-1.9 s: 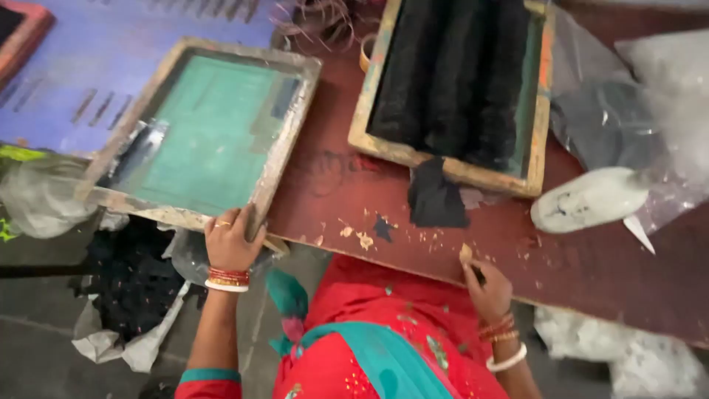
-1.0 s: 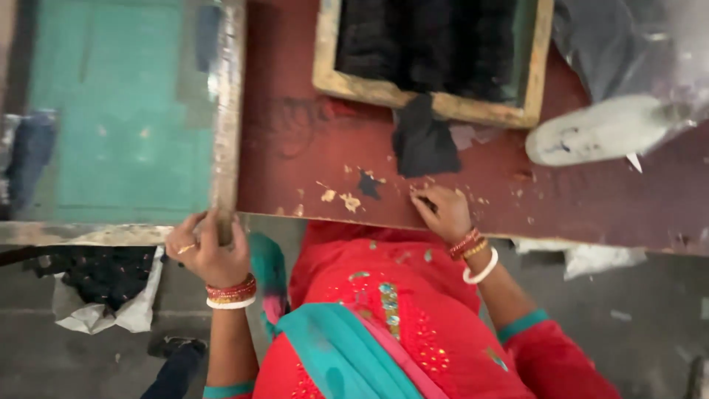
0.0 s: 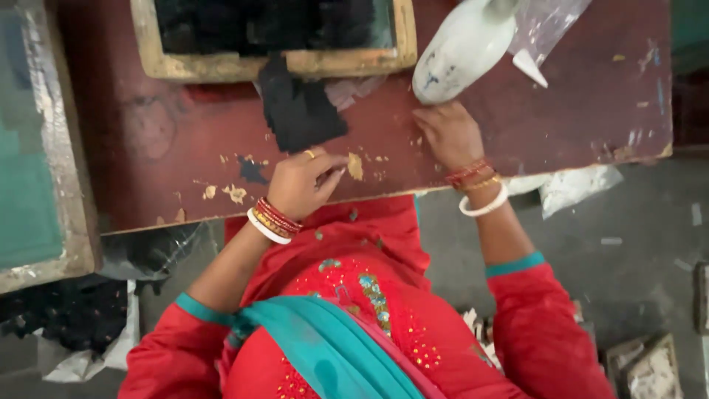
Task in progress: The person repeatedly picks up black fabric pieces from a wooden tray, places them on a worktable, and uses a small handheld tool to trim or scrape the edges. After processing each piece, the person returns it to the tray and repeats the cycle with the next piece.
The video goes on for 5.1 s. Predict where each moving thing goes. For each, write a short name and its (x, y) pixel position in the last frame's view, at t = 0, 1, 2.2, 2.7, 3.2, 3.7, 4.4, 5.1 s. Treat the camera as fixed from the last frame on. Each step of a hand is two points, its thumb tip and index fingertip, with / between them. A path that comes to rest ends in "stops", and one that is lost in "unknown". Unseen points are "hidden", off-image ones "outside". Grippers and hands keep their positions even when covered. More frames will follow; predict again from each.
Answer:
white plastic bottle: (465, 47) (465, 47) (454, 55) (385, 52) (384, 40) (515, 50) (469, 70) (469, 70)
small orange-brown tool: hidden (403, 132) (519, 25) (502, 84) (486, 93) hidden hidden hidden
stack of black fabric pieces: (299, 109) (299, 109) (299, 109) (299, 109) (299, 109) (299, 109) (279, 162) (266, 159)
left hand: (339, 171)/(343, 162) (387, 143)/(390, 125) (455, 89)/(457, 9) (426, 89)/(477, 47) (454, 70)/(477, 48) (502, 89)/(497, 19) (315, 189)/(304, 151) (310, 218)/(294, 176)
right hand: (423, 123)/(417, 112) (411, 141)/(405, 120) (520, 33)/(530, 29) (498, 94)/(499, 82) (491, 96)/(488, 84) (569, 37)/(560, 27) (483, 61)/(473, 52) (314, 193)/(303, 184)

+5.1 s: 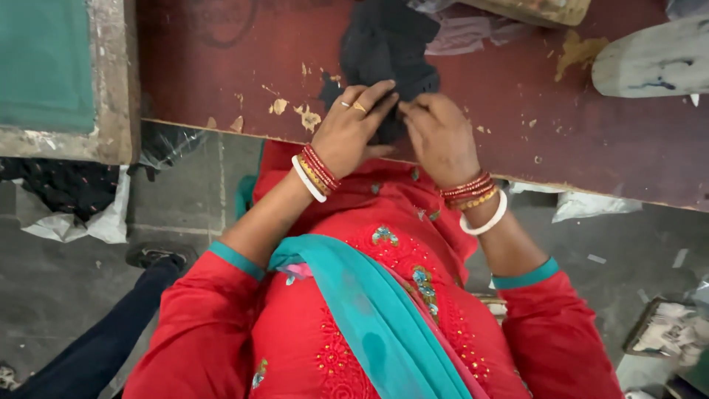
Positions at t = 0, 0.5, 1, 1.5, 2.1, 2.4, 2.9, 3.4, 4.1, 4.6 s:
small orange-brown tool: hidden (440, 115) (460, 116) (470, 120) (471, 121) (470, 123) (478, 118) (473, 114) (467, 115) (446, 117)
stack of black fabric pieces: (388, 61) (388, 62) (383, 69) (386, 53) (389, 9) (375, 13) (382, 31) (398, 39) (413, 41) (401, 63)
black fabric piece: hidden hidden (276, 35) (241, 49) stops
left hand: (387, 151)/(394, 96) (399, 143)/(406, 96) (305, 92)/(266, 16) (375, 105)/(394, 10) (402, 40)/outside outside/(336, 18) (360, 26)/outside (377, 66)/outside (379, 45)/(410, 14) (375, 125)/(382, 92)
right hand: (410, 125)/(402, 110) (446, 129)/(444, 113) (461, 125)/(463, 109) (472, 128)/(474, 113) (473, 128)/(475, 113) (470, 131)/(474, 115) (480, 124)/(483, 108) (475, 122)/(478, 106) (472, 126)/(475, 110) (456, 125)/(455, 109)

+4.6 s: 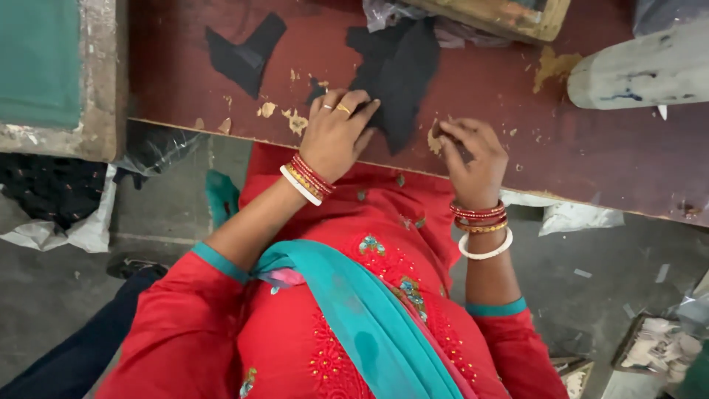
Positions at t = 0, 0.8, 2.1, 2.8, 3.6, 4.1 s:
small orange-brown tool: (439, 130) (426, 125) (445, 119) (445, 120) (445, 122) (405, 112)
stack of black fabric pieces: (397, 75) (398, 73) (396, 76) (392, 72) (402, 67) (399, 57)
black fabric piece: hidden (378, 108) (311, 82) (201, 40) stops
left hand: (369, 134)/(377, 103) (366, 135)/(359, 105) (304, 101)/(288, 67) (367, 135)/(365, 107) (242, 72)/(202, 43) (377, 125)/(372, 96)
right hand: (448, 138)/(447, 122) (427, 134)/(422, 123) (449, 122)/(450, 111) (413, 131)/(411, 118) (452, 124)/(450, 111) (414, 117)/(412, 102)

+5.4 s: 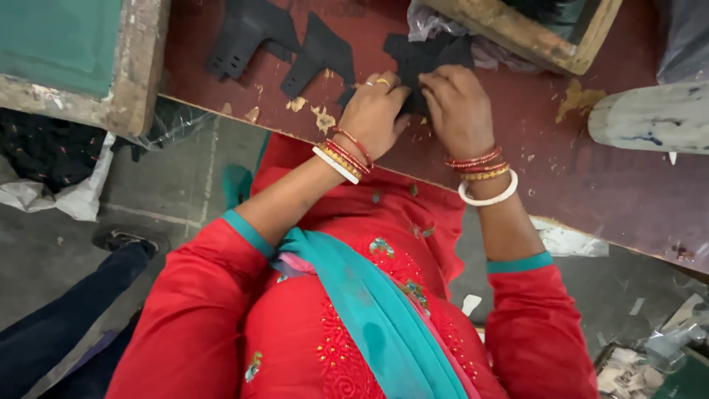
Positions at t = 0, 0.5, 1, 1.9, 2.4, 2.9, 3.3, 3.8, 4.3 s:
small orange-brown tool: hidden (478, 128) (447, 105) (454, 101) (454, 132) (467, 84) (468, 104) (468, 129) hidden
stack of black fabric pieces: (427, 61) (439, 72) (440, 62) (438, 65) (438, 65) (438, 59) (437, 54) (439, 62) (437, 52)
black fabric piece: hidden hidden (435, 104) (343, 60) (343, 60) (343, 60) (343, 60) (343, 60) hidden
left hand: (405, 118)/(409, 94) (327, 83)/(313, 52) (415, 122)/(419, 95) (412, 130)/(409, 97) (420, 128)/(416, 102) (427, 106)/(426, 74) (417, 129)/(414, 107) (381, 118)/(374, 86) (430, 111)/(424, 96)
right hand: (426, 92)/(424, 77) (482, 133)/(486, 119) (454, 112)/(454, 96) (459, 110)/(458, 95) (458, 139)/(458, 125) (471, 92)/(475, 74) (436, 105)/(437, 91) (473, 139)/(473, 126) (453, 89)/(448, 74)

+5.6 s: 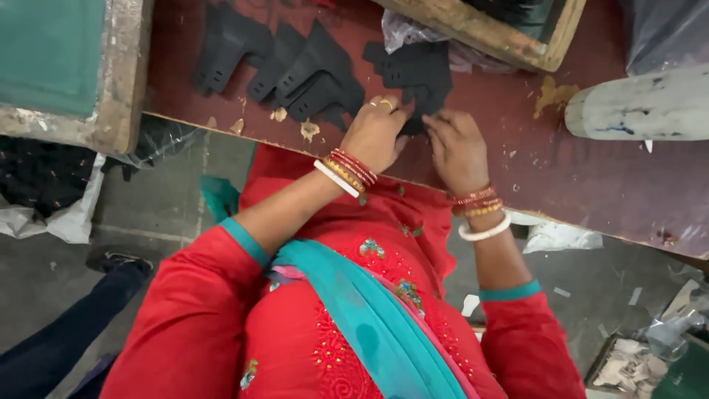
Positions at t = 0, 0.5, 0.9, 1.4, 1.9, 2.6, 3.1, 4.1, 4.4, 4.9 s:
small orange-brown tool: hidden (444, 131) (457, 126) (453, 119) (453, 126) (454, 135) (460, 138) (473, 144) hidden hidden
stack of black fabric pieces: (414, 71) (414, 71) (414, 71) (414, 71) (414, 71) (414, 71) (414, 71) (416, 66) (432, 120) (431, 124)
left hand: (404, 139)/(406, 117) (397, 137)/(401, 110) (315, 83)/(294, 48) (409, 135)/(409, 116) (415, 137)/(412, 122) (394, 142)/(388, 101) (416, 141)/(415, 122) (397, 74)/(397, 59) (405, 138)/(413, 107) (405, 135)/(411, 112)
right hand: (430, 133)/(427, 119) (447, 141)/(443, 128) (461, 132)/(462, 119) (460, 127)/(459, 113) (452, 149)/(443, 134) (463, 142)/(464, 129) (448, 144)/(443, 133) (478, 147)/(482, 137) (442, 131)/(439, 118) (453, 147)/(450, 136)

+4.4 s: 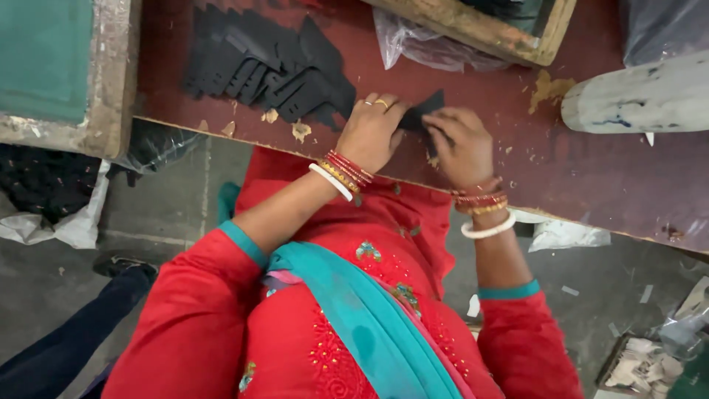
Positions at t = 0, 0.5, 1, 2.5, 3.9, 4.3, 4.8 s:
stack of black fabric pieces: (421, 115) (422, 120) (272, 60) (277, 58) (373, 75) (364, 91) (348, 91)
left hand: (399, 136)/(406, 105) (400, 133)/(404, 110) (278, 58)/(240, 23) (271, 86)/(253, 46) (367, 101)/(371, 43) (359, 104)/(368, 49) (339, 106)/(344, 65)
right hand: (436, 127)/(432, 114) (448, 143)/(444, 132) (364, 83)/(367, 50) (321, 84)/(320, 39) (384, 106)/(408, 48) (383, 104)/(404, 55) (374, 103)/(385, 53)

